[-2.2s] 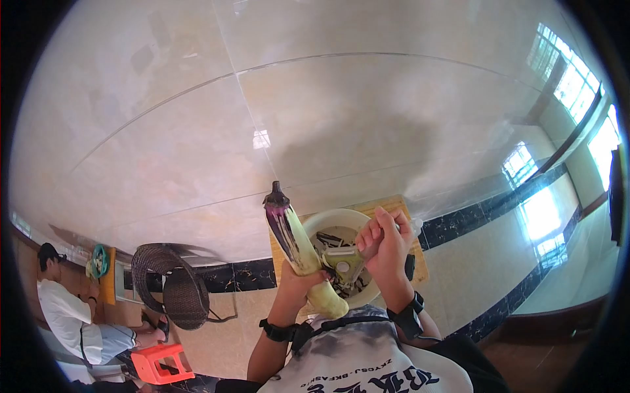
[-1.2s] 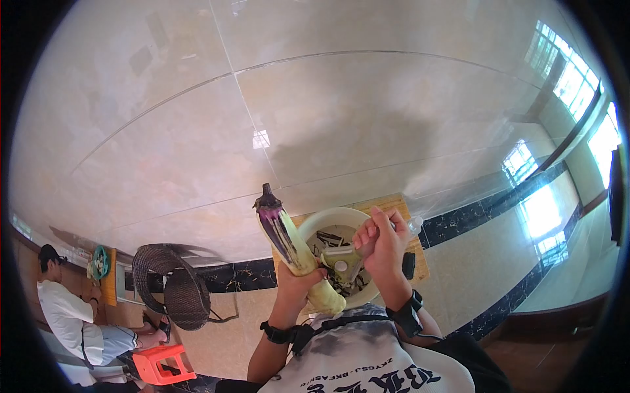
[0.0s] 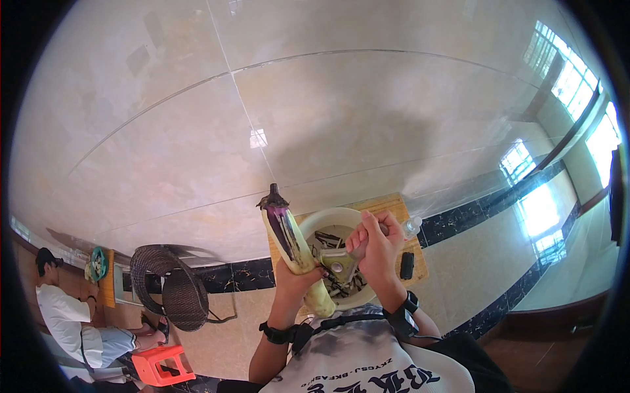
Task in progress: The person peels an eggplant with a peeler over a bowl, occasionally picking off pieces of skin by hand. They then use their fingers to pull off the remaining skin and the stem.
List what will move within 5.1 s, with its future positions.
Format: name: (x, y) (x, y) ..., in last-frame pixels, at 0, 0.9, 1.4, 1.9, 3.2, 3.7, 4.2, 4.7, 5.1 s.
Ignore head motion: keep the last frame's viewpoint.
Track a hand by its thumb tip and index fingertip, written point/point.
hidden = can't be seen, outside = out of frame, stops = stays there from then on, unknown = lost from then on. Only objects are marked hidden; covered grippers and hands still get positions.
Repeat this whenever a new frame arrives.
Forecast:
green vegetable peeler: (341, 262) (345, 261) (345, 262) (341, 272) (339, 273) (337, 270) (340, 268) (356, 260) (344, 261)
right hand: (367, 212)/(370, 226) (373, 209)/(379, 222) (375, 211)/(379, 224) (362, 227)/(365, 242) (351, 235)/(357, 249) (354, 229)/(361, 242) (357, 227)/(363, 240) (388, 212)/(387, 224) (333, 261)/(333, 252)

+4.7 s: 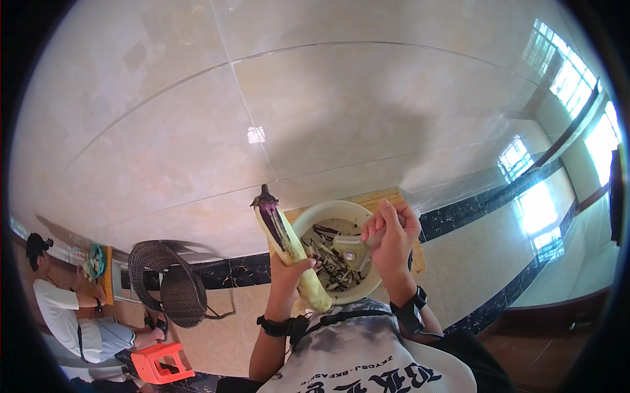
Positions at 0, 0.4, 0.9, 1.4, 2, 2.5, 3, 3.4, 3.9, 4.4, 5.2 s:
partly peeled long eggplant: (292, 254) (304, 252) (303, 255) (306, 255) (315, 255) (324, 261) (323, 268) (322, 264) (324, 267) (323, 266) (323, 275)
green vegetable peeler: (354, 251) (342, 253) hidden hidden (349, 260) (342, 256) (370, 212) (349, 250) (357, 244) (369, 243) (372, 225)
left hand: (312, 261)/(307, 249) (321, 267)/(321, 242) (321, 269)/(319, 241) (322, 272)/(320, 243) (331, 271)/(323, 244) (339, 276)/(339, 256) (332, 291)/(333, 266) (334, 287)/(335, 256) (333, 295)/(333, 251) (332, 294)/(330, 253) (330, 303)/(331, 258)
right hand: (386, 202)/(385, 215) (331, 253)/(331, 244) (346, 241)/(343, 237) (323, 258)/(320, 250) (365, 205)/(374, 224) (351, 204)/(358, 223) (406, 157)/(407, 178) (375, 190)/(382, 210) (385, 184)/(390, 206) (401, 181)/(405, 201) (412, 172)/(413, 193)

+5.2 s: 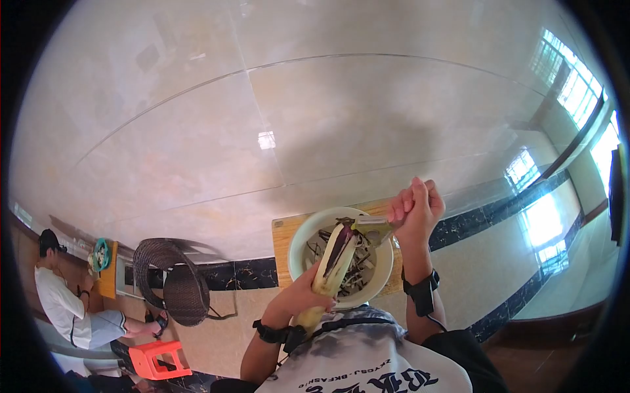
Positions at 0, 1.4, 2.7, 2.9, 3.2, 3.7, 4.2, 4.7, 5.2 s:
partly peeled long eggplant: (328, 277) (329, 271) (324, 277) (324, 272) (328, 258) (346, 240) (353, 242) (339, 243) (341, 254)
green vegetable peeler: (376, 229) (359, 258) (373, 232) (393, 223) (367, 263) (372, 262) (380, 264) (372, 255) (356, 250)
left hand: (333, 304)/(336, 262) (339, 298)/(339, 259) (328, 307)/(331, 267) (330, 303)/(334, 264) (337, 290)/(335, 245) (318, 250)/(312, 239) (333, 255)/(328, 244) (347, 272)/(339, 246) (347, 281)/(340, 250)
right hand: (416, 179)/(416, 200) (395, 206)/(399, 225) (418, 185)/(417, 205) (443, 183)/(439, 206) (356, 218)/(363, 202) (352, 237)/(356, 213) (357, 238)/(363, 217) (374, 202)/(376, 202) (372, 199)/(378, 212)

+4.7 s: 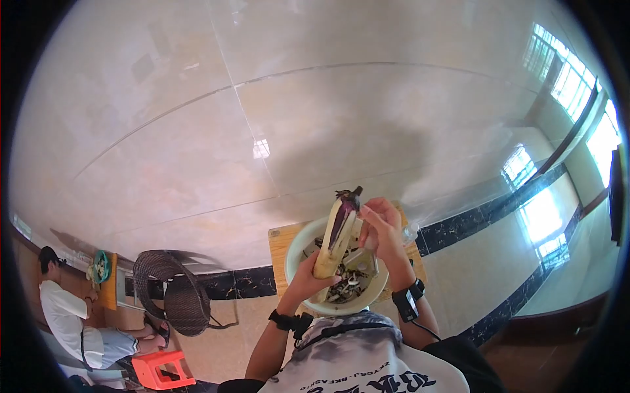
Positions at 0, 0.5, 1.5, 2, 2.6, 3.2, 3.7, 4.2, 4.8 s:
partly peeled long eggplant: (332, 250) (334, 261) (332, 268) (328, 270) (330, 282) (332, 280) (309, 270) (303, 256) (297, 255)
green vegetable peeler: (363, 260) (347, 256) (343, 262) (354, 261) (371, 237) (348, 259) (366, 244) (336, 264) (338, 265)
left hand: (340, 278)/(332, 252) (341, 287)/(333, 256) (337, 298)/(328, 260) (335, 300)/(326, 261) (333, 311)/(326, 270) (329, 309)/(325, 269) (324, 291)/(315, 271) (325, 277)/(317, 257) (320, 280)/(312, 256)
right hand: (364, 208)/(366, 209) (361, 205)/(368, 219) (364, 208)/(369, 220) (378, 208)/(382, 221) (400, 193)/(404, 204) (367, 209)/(372, 220) (400, 198)/(400, 208) (370, 217)/(370, 223) (372, 214)/(373, 221)

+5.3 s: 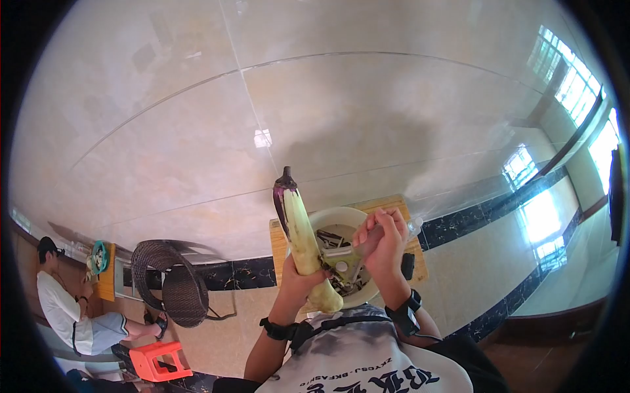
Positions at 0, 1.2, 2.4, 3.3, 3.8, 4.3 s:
green vegetable peeler: (345, 261) (349, 260) (336, 267) stops
left hand: (330, 273)/(319, 247) (328, 275)/(320, 255) (326, 268)/(319, 251) (325, 269)/(320, 253) (321, 267)/(316, 253) (317, 268)/(314, 256)
right hand: (381, 210)/(381, 217) (389, 211)/(388, 219) (354, 233)/(355, 239) (350, 232)/(352, 238) (345, 237)/(347, 244) (360, 223)/(361, 230)

